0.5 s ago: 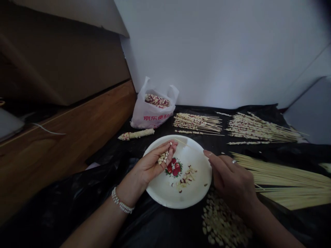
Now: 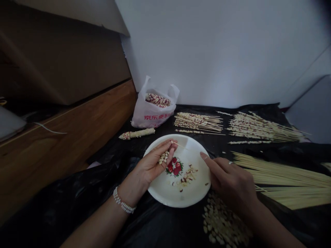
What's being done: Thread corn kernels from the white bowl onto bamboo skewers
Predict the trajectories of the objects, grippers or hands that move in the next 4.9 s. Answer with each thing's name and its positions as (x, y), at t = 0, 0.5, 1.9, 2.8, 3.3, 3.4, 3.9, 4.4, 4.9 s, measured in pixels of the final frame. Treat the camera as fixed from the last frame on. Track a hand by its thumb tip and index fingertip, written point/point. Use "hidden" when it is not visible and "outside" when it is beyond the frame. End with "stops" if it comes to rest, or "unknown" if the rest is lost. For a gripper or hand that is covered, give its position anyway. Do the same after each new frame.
handful of corn kernels: (164, 158) (163, 157) (163, 157) (164, 157) (169, 164) (171, 165) (166, 157) stops
left hand: (171, 146)/(172, 138) (170, 145)/(170, 138) (170, 145)/(171, 138) (171, 145)/(171, 140) (179, 151)/(177, 146) (181, 153)/(181, 149) (172, 150)/(174, 140) (172, 148)/(172, 139) (173, 147)/(171, 138)
right hand: (211, 167)/(203, 155) (213, 167)/(203, 155) (212, 170)/(202, 156) (210, 171)/(201, 157) (207, 173)/(199, 159) (206, 172)/(198, 158) (210, 170)/(201, 156) (210, 171)/(201, 157) (213, 173)/(200, 158)

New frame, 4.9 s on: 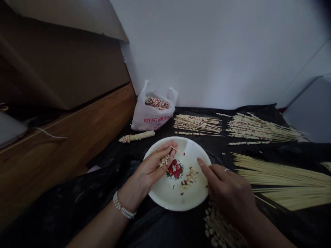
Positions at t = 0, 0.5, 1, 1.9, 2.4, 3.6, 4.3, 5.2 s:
bamboo skewer: (209, 166) (209, 166) (209, 166) (210, 166) (210, 167) (209, 168) (195, 156) (190, 158)
handful of corn kernels: (164, 161) (163, 160) (163, 160) (163, 160) (163, 160) (164, 162) (157, 155) (172, 169)
left hand: (172, 150)/(171, 141) (170, 149)/(168, 139) (170, 149)/(169, 141) (168, 148)/(168, 140) (169, 148)/(169, 140) (172, 150)/(172, 144) (161, 143)/(161, 136) (181, 156)/(181, 151)
right hand: (212, 176)/(199, 161) (212, 175)/(199, 160) (211, 175)/(200, 160) (212, 174)/(201, 160) (213, 175)/(201, 161) (211, 177)/(199, 161) (210, 171)/(209, 166) (207, 174)/(201, 167)

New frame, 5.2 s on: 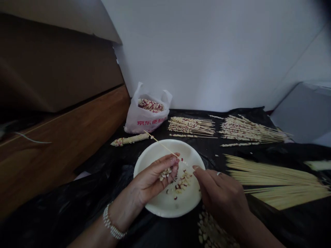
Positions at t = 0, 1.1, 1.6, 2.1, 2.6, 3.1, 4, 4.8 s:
bamboo skewer: (183, 161) (189, 161) (195, 167) (198, 173) (207, 169) (205, 169) stops
handful of corn kernels: (165, 174) (157, 164) (165, 174) (165, 173) (160, 165) (162, 167) (157, 166) (159, 167)
left hand: (174, 160)/(174, 155) (165, 152)/(164, 146) (174, 159)/(173, 154) (174, 160)/(173, 154) (163, 158)/(169, 150) (168, 157)/(171, 150) (163, 151)/(164, 145) (165, 153)/(166, 147)
right hand: (200, 178)/(194, 170) (204, 173)/(197, 165) (198, 171)/(198, 157) (199, 172)/(195, 168) (205, 173)/(198, 160) (203, 174)/(197, 163) stops

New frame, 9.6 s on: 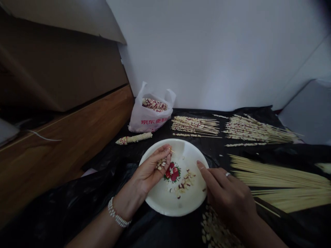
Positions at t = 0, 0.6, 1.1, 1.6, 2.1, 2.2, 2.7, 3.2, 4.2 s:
handful of corn kernels: (161, 164) (166, 170) (167, 172) (165, 164) (162, 169) (161, 165) stops
left hand: (169, 153)/(167, 145) (175, 158)/(173, 151) (178, 160)/(176, 155) (171, 157)/(172, 145) (167, 150)/(171, 148) (165, 149)/(171, 147) (170, 155)/(171, 147) (169, 154)/(171, 146) (167, 150)/(169, 146)

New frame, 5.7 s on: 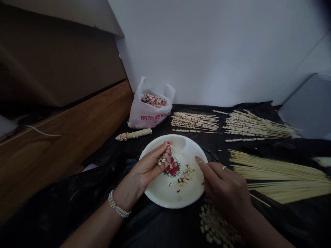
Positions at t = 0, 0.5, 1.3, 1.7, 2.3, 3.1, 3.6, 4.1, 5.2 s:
bamboo skewer: (206, 165) (206, 165) (194, 154) (186, 158) (189, 162) (211, 167) stops
handful of corn kernels: (162, 161) (162, 161) (153, 151) (151, 151) (168, 167) (173, 171) (165, 162) stops
left hand: (167, 147)/(169, 143) (169, 148)/(170, 143) (154, 138)/(156, 134) (154, 138)/(156, 133) (176, 155)/(178, 150) (178, 155)/(180, 150) (170, 155)/(173, 145) (169, 150)/(174, 144) (174, 155)/(177, 145)
right hand: (207, 171)/(197, 159) (206, 171)/(197, 159) (206, 167)/(204, 159) (205, 173)/(198, 164) (201, 175)/(195, 165) (204, 170)/(196, 157) (205, 170)/(198, 158) stops

